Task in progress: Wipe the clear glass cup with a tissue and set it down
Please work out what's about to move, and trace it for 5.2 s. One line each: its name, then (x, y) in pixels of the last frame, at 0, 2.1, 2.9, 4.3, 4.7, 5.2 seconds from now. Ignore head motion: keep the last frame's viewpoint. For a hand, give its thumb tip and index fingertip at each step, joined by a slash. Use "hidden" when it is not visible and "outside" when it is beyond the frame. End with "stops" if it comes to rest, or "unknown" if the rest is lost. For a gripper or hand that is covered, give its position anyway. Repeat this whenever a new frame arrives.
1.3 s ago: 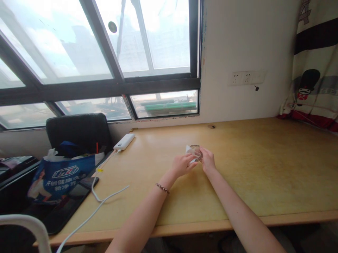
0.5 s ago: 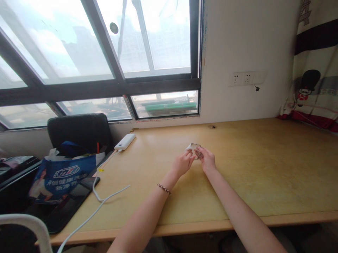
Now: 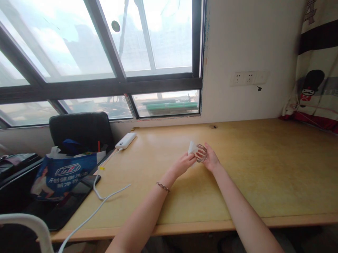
white tissue: (192, 149) (197, 156) (193, 153) hidden (198, 151) (190, 152)
left hand: (194, 161)/(197, 162) (206, 166)/(198, 149) (200, 162)/(200, 161) unknown

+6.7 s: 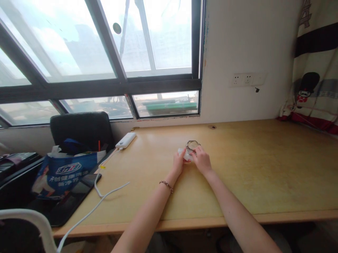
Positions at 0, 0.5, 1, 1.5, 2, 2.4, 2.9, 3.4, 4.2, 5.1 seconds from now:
clear glass cup: (193, 148) (226, 135) (230, 136) stops
white tissue: (185, 154) (188, 155) (189, 155) (191, 155) (190, 158) (195, 162) (194, 158) (196, 155) (195, 156) (198, 159)
left hand: (186, 150)/(188, 153) (189, 151)/(190, 154) (190, 152)/(191, 155) (190, 152)/(192, 154) (189, 159)/(192, 154) (192, 155)/(195, 156) (191, 156)/(193, 153) (190, 155)/(193, 152) (187, 160)/(191, 157) (197, 160)/(196, 152)
right hand: (192, 153)/(192, 151) (226, 139)/(227, 138) (230, 138)/(232, 138) (229, 139)/(229, 135) (196, 154)/(194, 154) (198, 155)/(198, 152) (199, 153)/(198, 153) (200, 153)/(198, 152) (202, 151)/(202, 147) (203, 149)/(202, 142)

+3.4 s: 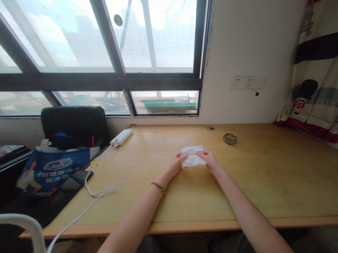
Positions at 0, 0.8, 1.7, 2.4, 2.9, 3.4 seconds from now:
left hand: (188, 155)/(190, 153) (184, 161)/(189, 158) (194, 161)/(193, 152) (192, 158)/(185, 147) (193, 159)/(187, 146) (193, 161)/(198, 158)
right hand: (197, 154)/(196, 153) (200, 152)/(200, 148) (201, 150)/(200, 142) (195, 155)/(188, 152) (199, 150)/(194, 145) (203, 147)/(196, 144)

